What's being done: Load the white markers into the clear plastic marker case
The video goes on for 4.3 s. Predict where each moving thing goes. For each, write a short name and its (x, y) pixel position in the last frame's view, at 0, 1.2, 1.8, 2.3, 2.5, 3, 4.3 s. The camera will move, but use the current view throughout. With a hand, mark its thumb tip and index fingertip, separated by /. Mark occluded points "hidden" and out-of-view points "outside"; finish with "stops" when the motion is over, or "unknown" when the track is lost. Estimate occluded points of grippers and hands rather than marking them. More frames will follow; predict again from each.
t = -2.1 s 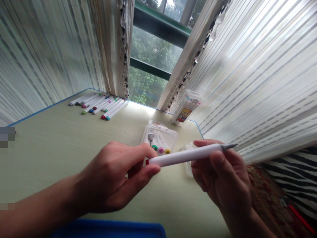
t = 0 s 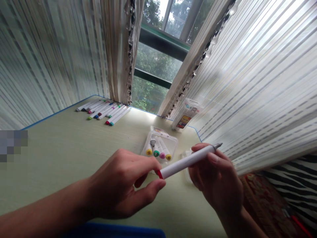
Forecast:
left hand: (158, 179)/(158, 180) (156, 174)/(157, 175) (156, 173)/(156, 177) (154, 170)/(152, 181) (155, 169)/(155, 176) (156, 170)/(152, 180) (154, 169)/(152, 174)
right hand: (207, 152)/(194, 150) (208, 153)/(194, 150) (209, 157)/(196, 152) (211, 160)/(199, 151) (212, 158)/(199, 151) (209, 162)/(198, 157) (209, 165)/(193, 152)

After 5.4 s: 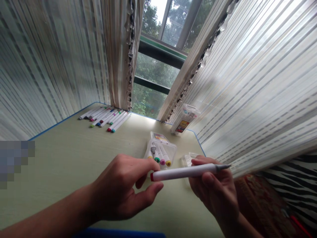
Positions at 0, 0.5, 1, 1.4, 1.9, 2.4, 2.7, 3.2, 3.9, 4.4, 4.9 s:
left hand: (156, 181)/(157, 182) (155, 181)/(154, 188) (156, 180)/(156, 185) (156, 180)/(155, 185) (156, 181)/(155, 187) (156, 180)/(154, 187) (153, 178)/(151, 191) (155, 182)/(158, 183) stops
right hand: (203, 173)/(193, 163) (202, 176)/(192, 164) (202, 174)/(192, 164) (204, 177)/(193, 164) (204, 176)/(193, 165) (206, 180)/(193, 166) (203, 180)/(191, 166) (204, 175)/(192, 165) (204, 175)/(192, 165) (204, 175)/(193, 166) (207, 175)/(194, 166)

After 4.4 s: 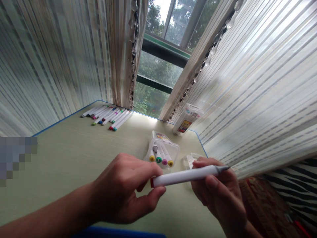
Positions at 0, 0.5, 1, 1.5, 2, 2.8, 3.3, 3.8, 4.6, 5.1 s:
white marker with red end and grey tip: (189, 175) (190, 175) (186, 171) (191, 179) (192, 173) (192, 170) (192, 169) (189, 167) (185, 157) (166, 153)
left hand: (159, 184)/(159, 187) (159, 182)/(160, 186) (158, 177)/(159, 179) (156, 173)/(155, 169) (157, 172)/(156, 171) (155, 167)/(156, 166) (158, 167)/(159, 164) (156, 164)/(158, 163) (143, 152)/(147, 153) (143, 155)/(147, 158)
right hand: (208, 177)/(196, 167) (212, 176)/(197, 167) (210, 170)/(200, 163) (211, 194)/(215, 184) (215, 186)/(204, 169) (211, 177)/(199, 161) (209, 181)/(203, 164) (205, 180)/(204, 165) (187, 165)/(192, 159) (163, 163)/(162, 159)

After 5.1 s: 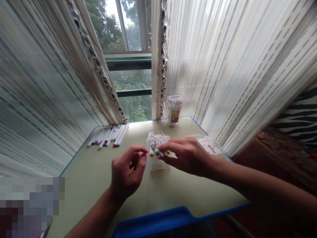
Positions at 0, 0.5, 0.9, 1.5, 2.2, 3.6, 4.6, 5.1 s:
white marker with teal ends: (123, 135) (123, 135) (123, 135) (123, 135) (123, 135) (126, 133) (146, 141) (171, 150)
left hand: (143, 155)/(147, 157) (145, 156)/(149, 159) (147, 156)/(151, 159) (150, 160)/(155, 161) (148, 159)/(152, 161) (129, 147)/(124, 141) unknown
right hand: (160, 155)/(159, 152) (160, 154)/(161, 151) (164, 154)/(159, 149) (160, 157)/(160, 147) (171, 169)/(166, 170) (182, 149)/(182, 160) (186, 142)/(181, 153) (198, 154)/(187, 134)

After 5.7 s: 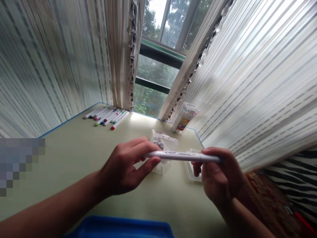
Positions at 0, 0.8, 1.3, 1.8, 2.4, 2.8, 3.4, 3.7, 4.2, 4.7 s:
white marker with teal ends: (182, 156) (179, 155) (177, 152) (176, 152) (174, 158) (174, 153) (178, 147) (176, 149) (174, 152) (170, 154)
left hand: (156, 159)/(161, 157) (154, 156)/(159, 155) (150, 151)/(160, 153) (147, 148)/(157, 150) (149, 150)/(157, 150) (148, 147)/(155, 146) (153, 150)/(157, 144) (155, 152)/(154, 149) (152, 151)/(153, 155) (153, 152)/(153, 160)
right hand: (207, 162)/(202, 153) (206, 154)/(198, 152) (208, 154)/(198, 152) (207, 155)/(198, 152) (201, 156)/(192, 156) (192, 158)/(195, 159) (207, 148)/(202, 146) (203, 150)/(200, 147) (199, 153)/(197, 149) (194, 155)/(193, 151)

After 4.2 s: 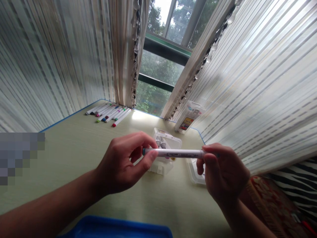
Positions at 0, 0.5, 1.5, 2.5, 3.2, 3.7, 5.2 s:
white marker with teal ends: (178, 153) (175, 156) (176, 150) (175, 150) (174, 148) (173, 154) (174, 155)
left hand: (154, 151)/(155, 155) (155, 152)/(155, 161) (144, 150)/(153, 149) (146, 150)/(152, 149) (144, 149)/(149, 146) (143, 156)/(150, 153) (143, 156)/(151, 154)
right hand: (204, 155)/(203, 151) (199, 157)/(198, 152) (202, 151)/(199, 148) (202, 151)/(197, 146) (195, 153)/(195, 150) (194, 155)/(191, 157) (197, 153)/(192, 156)

